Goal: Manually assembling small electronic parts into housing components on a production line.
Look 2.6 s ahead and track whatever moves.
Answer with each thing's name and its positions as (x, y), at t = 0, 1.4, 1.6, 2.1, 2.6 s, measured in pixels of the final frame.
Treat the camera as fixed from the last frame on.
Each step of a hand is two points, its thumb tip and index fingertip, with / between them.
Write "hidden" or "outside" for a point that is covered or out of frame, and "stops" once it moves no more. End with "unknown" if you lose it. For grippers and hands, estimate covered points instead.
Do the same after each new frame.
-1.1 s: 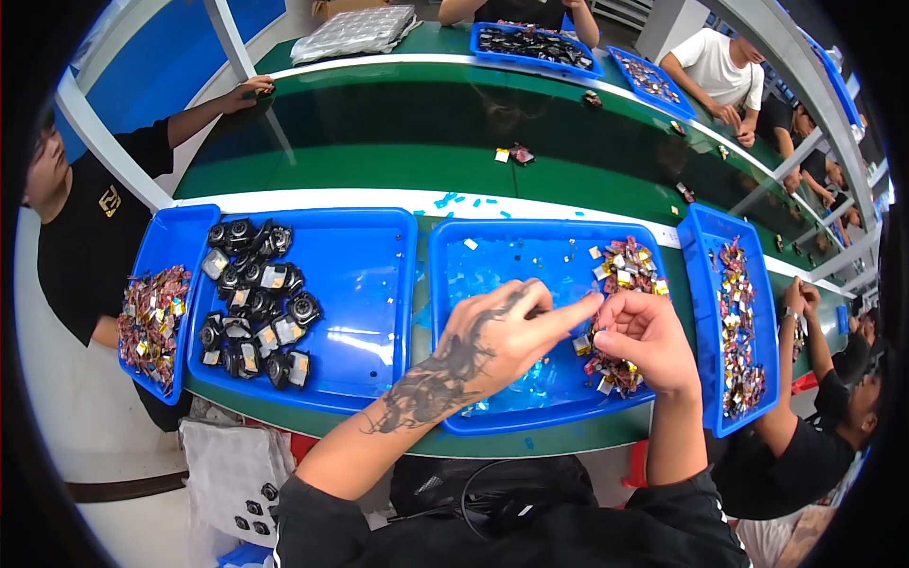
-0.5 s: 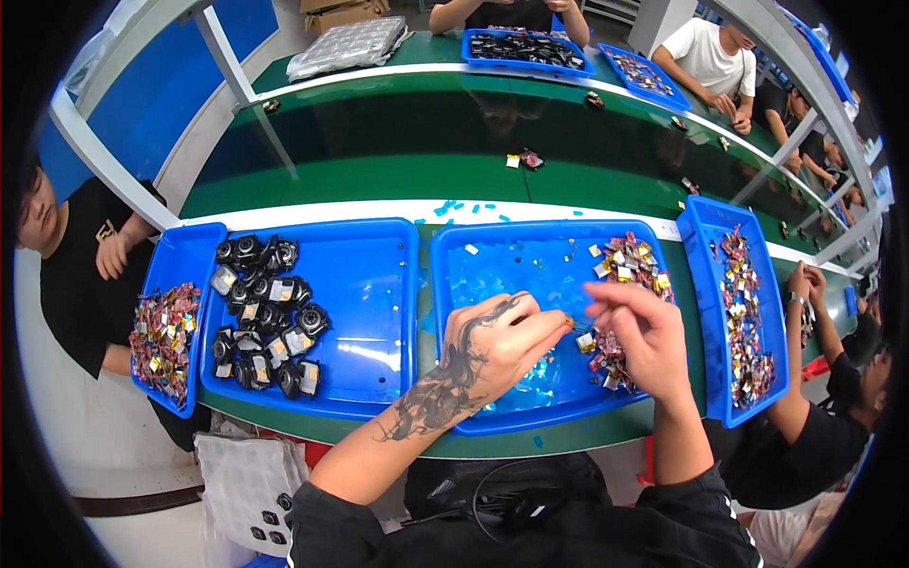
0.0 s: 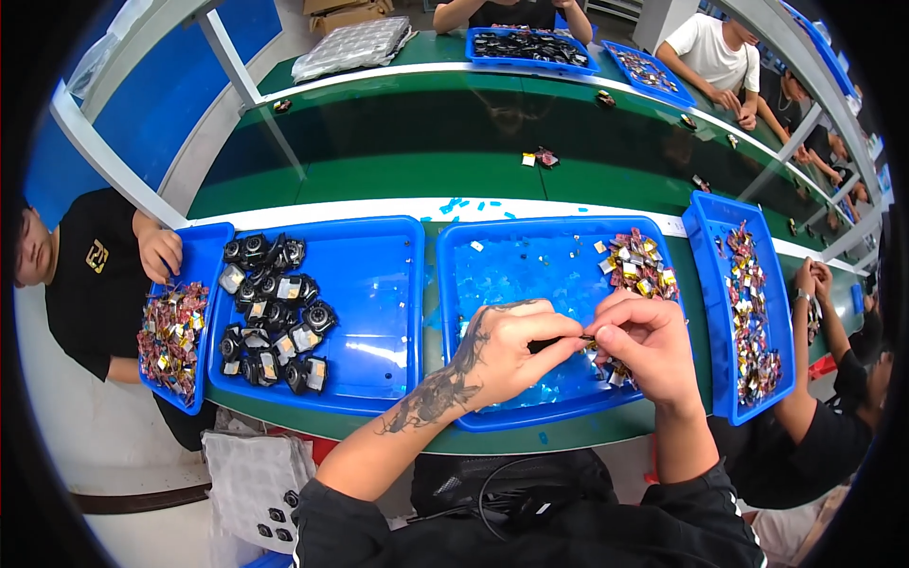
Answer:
black square plastic housing: (541, 344) (528, 281) (524, 291) (561, 290) (570, 285)
small red circuit board with wired parts: (595, 349) (600, 325) (567, 348) (573, 340) (559, 335)
left hand: (574, 344)/(576, 331) (521, 272)/(539, 253) (527, 291)/(526, 256) (555, 320)/(554, 275) (554, 313)/(561, 265)
right hand: (597, 330)/(595, 325) (607, 302)/(603, 285) (577, 326)/(576, 311) (575, 307)/(572, 296) (575, 307)/(581, 296)

